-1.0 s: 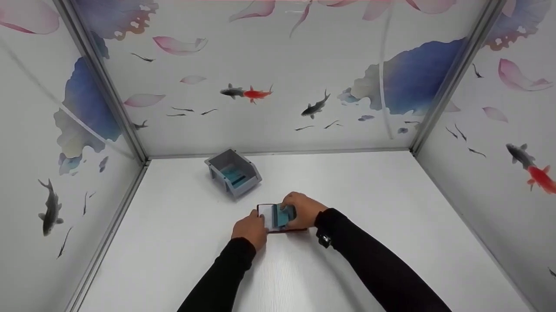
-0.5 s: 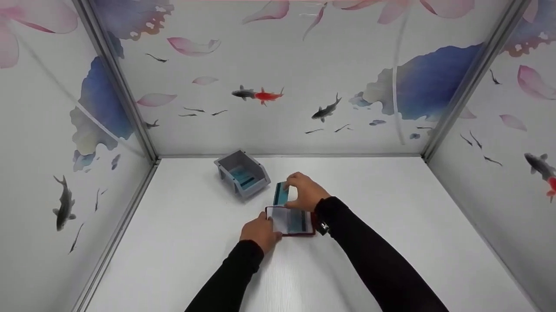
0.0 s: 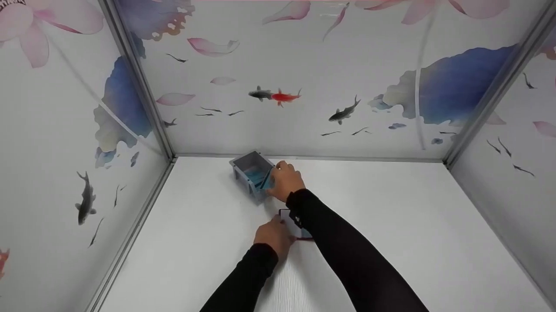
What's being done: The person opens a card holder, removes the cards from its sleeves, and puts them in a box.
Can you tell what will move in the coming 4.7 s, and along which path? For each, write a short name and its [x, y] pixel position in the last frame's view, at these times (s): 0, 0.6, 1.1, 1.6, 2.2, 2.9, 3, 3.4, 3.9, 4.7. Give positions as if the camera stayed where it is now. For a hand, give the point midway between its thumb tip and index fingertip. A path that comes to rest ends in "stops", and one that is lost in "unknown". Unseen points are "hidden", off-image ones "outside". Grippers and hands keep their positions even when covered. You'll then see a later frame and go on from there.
teal card with black stripe: [311, 224] [311, 224] [311, 224] [311, 224] [310, 224] [309, 224] [310, 224] [309, 224] [309, 223] [294, 223]
right hand: [274, 187] [270, 186] [301, 198] [320, 221] [319, 223] [321, 231] [321, 230] [317, 226] [314, 219] [291, 223]

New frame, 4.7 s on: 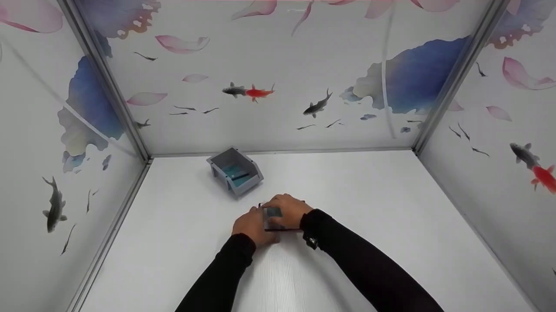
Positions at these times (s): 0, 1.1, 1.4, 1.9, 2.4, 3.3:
teal card with black stripe: [274, 215] [274, 217] [275, 216] [282, 207] [252, 174] [240, 178]
right hand: [271, 215] [282, 219] [283, 218] [289, 208] [260, 180] [254, 180]

